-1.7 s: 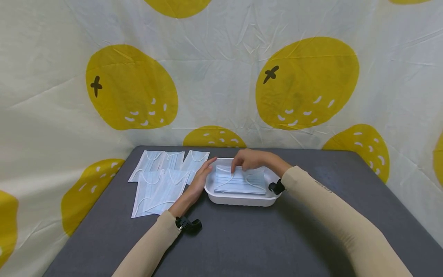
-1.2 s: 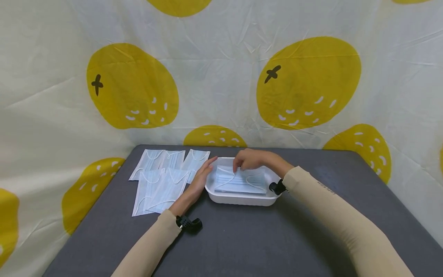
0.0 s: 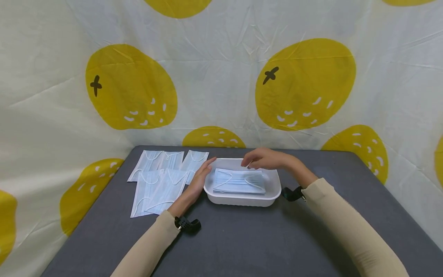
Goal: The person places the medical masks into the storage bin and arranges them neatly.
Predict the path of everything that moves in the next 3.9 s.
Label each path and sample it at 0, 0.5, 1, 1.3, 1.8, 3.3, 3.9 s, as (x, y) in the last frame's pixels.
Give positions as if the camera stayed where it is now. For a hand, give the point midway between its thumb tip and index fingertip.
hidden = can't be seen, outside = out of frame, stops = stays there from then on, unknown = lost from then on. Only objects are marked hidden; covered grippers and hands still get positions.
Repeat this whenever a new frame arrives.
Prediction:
right hand: (251, 168) (269, 165) (274, 162) (276, 158) (269, 160) (265, 161) (265, 161)

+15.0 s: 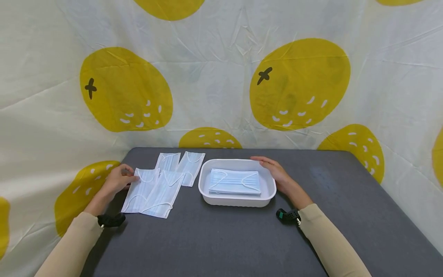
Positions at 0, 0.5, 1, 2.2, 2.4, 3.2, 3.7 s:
light blue medical mask: (140, 191) (140, 191) (138, 188) (136, 165) (139, 161) (165, 149) (186, 146)
left hand: (140, 178) (145, 184) (144, 182) (141, 163) (144, 158) (170, 146) (191, 142)

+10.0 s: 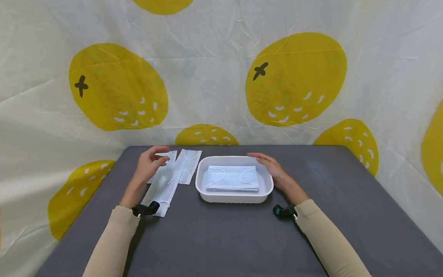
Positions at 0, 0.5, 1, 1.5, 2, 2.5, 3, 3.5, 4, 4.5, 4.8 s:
light blue medical mask: (164, 165) (164, 165) (164, 165) (160, 166) (160, 163) (155, 161) (147, 151) (147, 145) (150, 142) (152, 139) (154, 137)
left hand: (172, 153) (152, 162) (155, 169) (156, 168) (159, 169) (152, 165) (144, 155) (144, 149) (146, 146) (148, 142) (151, 140)

